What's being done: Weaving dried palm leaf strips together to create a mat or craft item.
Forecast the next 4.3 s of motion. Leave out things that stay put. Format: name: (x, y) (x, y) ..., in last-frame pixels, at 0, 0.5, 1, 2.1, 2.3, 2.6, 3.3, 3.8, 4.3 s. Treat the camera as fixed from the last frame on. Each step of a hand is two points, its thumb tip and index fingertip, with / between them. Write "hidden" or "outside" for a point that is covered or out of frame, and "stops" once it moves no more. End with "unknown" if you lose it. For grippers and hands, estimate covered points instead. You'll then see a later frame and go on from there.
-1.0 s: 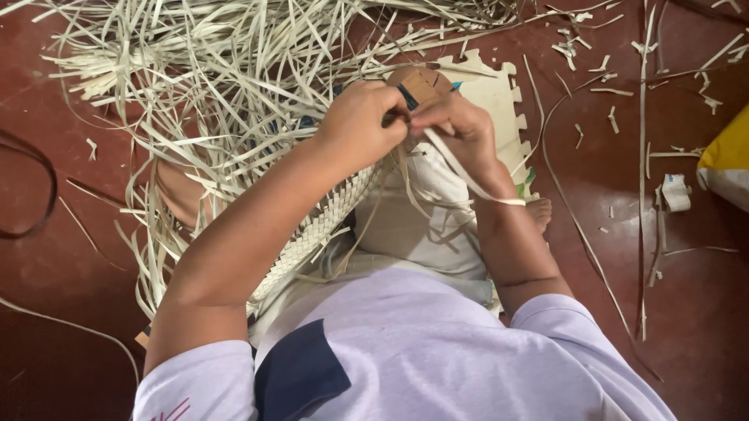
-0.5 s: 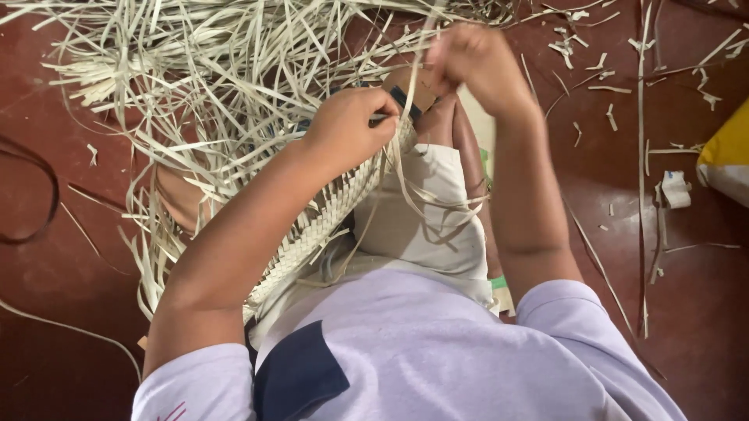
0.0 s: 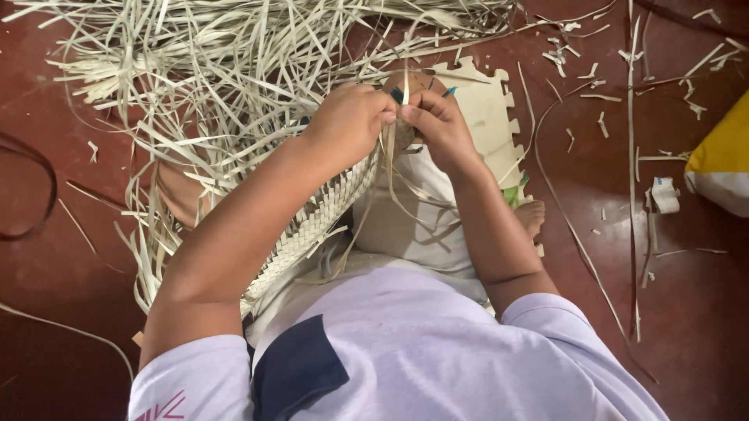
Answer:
woven palm leaf piece on wooden slat: (314, 220) (311, 221) (313, 220) (301, 222) (300, 223) (286, 230) (287, 221) (285, 216) (284, 204)
dried palm leaf strip: (392, 134) (395, 138) (392, 139) (437, 131) (434, 130) (422, 137) (417, 143) (414, 142) (407, 152)
left hand: (392, 113)/(393, 119) (394, 111)/(392, 119) (392, 118)/(389, 129) (108, 238)/(105, 226) (261, 353)/(268, 349) (311, 286)/(315, 274) (305, 265)/(309, 257) (304, 257)/(308, 249) (307, 242)/(305, 222)
right hand: (401, 111)/(409, 120) (403, 107)/(409, 123) (407, 110)/(407, 122) (426, 87)/(426, 96) (420, 84)/(419, 90) (420, 93)/(419, 105) (426, 108)/(418, 103) (425, 98)/(417, 91) (462, 137)/(457, 137)

